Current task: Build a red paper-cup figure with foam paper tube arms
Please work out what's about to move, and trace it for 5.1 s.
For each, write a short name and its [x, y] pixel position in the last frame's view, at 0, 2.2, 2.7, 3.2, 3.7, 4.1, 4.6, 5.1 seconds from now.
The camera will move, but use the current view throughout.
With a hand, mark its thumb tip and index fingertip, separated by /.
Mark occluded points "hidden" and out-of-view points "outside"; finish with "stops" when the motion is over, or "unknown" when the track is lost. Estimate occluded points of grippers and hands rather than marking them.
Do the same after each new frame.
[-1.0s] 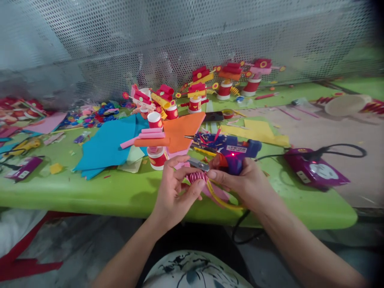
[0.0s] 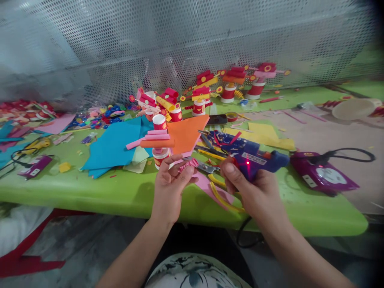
blue hot glue gun: [247, 154] [238, 175] [246, 159] [234, 163] [247, 160] [246, 159] [248, 154] [230, 166]
pink folded paper spring: [188, 165] [175, 158] [188, 164] [189, 166] [188, 165] [190, 167] [189, 167] [192, 172]
left hand: [192, 165]/[182, 158] [179, 157]/[171, 153] [191, 164]/[182, 158] [196, 166]/[185, 157] [194, 166]/[181, 156] [196, 169]/[179, 154] [195, 170]/[178, 150] [194, 179]/[198, 172]
right hand: [223, 163]/[226, 175] [219, 181]/[228, 196] [221, 169]/[222, 183] [207, 174]/[213, 184] [221, 169]/[223, 189] [220, 169]/[217, 178] [212, 168]/[212, 160] [194, 177]/[204, 174]

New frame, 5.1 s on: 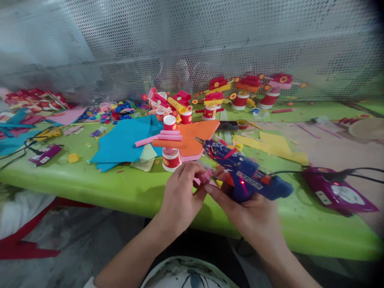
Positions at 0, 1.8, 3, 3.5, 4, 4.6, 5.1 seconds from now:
blue hot glue gun: [246, 174] hidden [247, 206] [243, 206] [244, 207] [244, 206] [274, 188]
pink folded paper spring: [204, 176] [187, 168] [188, 167] [186, 167] [186, 167] [187, 168] [189, 169]
left hand: [204, 183]/[210, 176] [189, 169]/[189, 167] [189, 170]/[190, 169] [186, 169]/[188, 168] [187, 171]/[187, 168] [187, 171]/[189, 170] [193, 172]/[187, 173]

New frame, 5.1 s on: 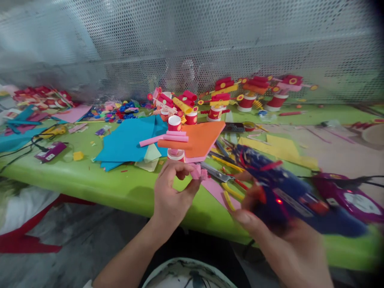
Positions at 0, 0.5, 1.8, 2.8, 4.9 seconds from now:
blue hot glue gun: [287, 194] [240, 166] [225, 167] [220, 170] hidden
pink folded paper spring: [196, 171] [202, 179] [193, 181] [189, 183] [124, 182]
left hand: [200, 175]/[194, 175] [201, 185]/[201, 185] [190, 187]/[181, 162] [187, 186]/[180, 165] [122, 182]/[120, 170]
right hand: [229, 201]/[240, 196] [200, 185]/[208, 178] [193, 186]/[201, 186] [188, 185]/[195, 179] unknown

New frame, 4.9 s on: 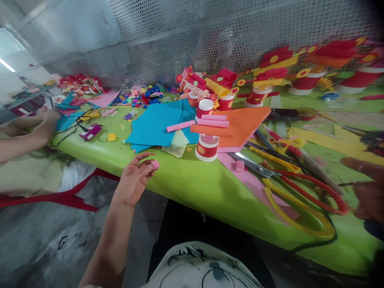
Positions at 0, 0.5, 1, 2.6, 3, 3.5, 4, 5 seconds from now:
blue hot glue gun: hidden hidden [318, 178] [258, 178] [254, 180] [288, 198] [266, 197] [267, 197]
pink folded paper spring: [155, 165] [162, 161] [193, 159] [212, 172] [211, 174] [201, 161] [194, 161] [194, 163]
left hand: [154, 164]/[150, 154] [159, 160]/[156, 149] [189, 158]/[187, 147] [206, 167]/[205, 166] [221, 183]/[214, 171] [202, 163]/[201, 158] [200, 162]/[194, 154] [199, 162]/[193, 147]

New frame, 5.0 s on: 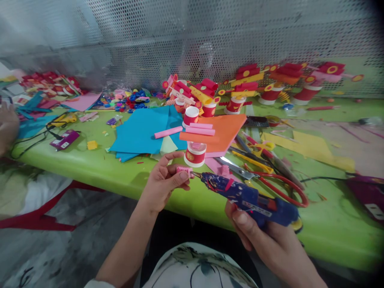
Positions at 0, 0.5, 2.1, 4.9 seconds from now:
blue hot glue gun: [252, 202] [251, 202] [252, 207] outside
pink folded paper spring: [185, 171] [186, 172] [185, 173] [169, 168]
left hand: [190, 171]/[183, 155] [190, 172]/[184, 155] [188, 174]/[182, 147] [173, 173]/[169, 163]
right hand: [232, 210]/[231, 220] [233, 210]/[230, 221] [232, 221]/[233, 232] [342, 194]/[340, 177]

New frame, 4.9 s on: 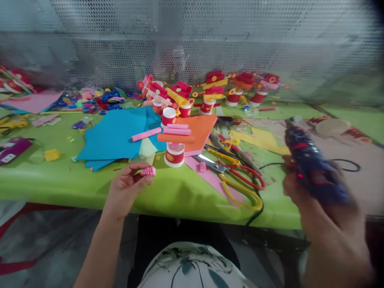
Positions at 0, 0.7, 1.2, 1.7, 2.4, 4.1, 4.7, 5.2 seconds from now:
blue hot glue gun: [309, 162] [254, 149] stops
pink folded paper spring: [148, 171] [150, 172] [151, 159] [148, 157] [156, 157] [204, 163] [192, 149] [188, 149]
left hand: [153, 175]/[148, 166] [154, 176]/[150, 167] [155, 164]/[153, 156] [151, 161]/[148, 153] [160, 160]/[158, 154] [169, 167]/[156, 159] [181, 163]/[171, 141] [178, 160]/[173, 145]
right hand: [285, 175]/[282, 162] [254, 151]/[256, 147] [217, 159]/[219, 150] [218, 172]/[220, 169] [178, 159]/[184, 157] [199, 168]/[197, 159] [192, 153]/[189, 152] [187, 153]/[184, 150]

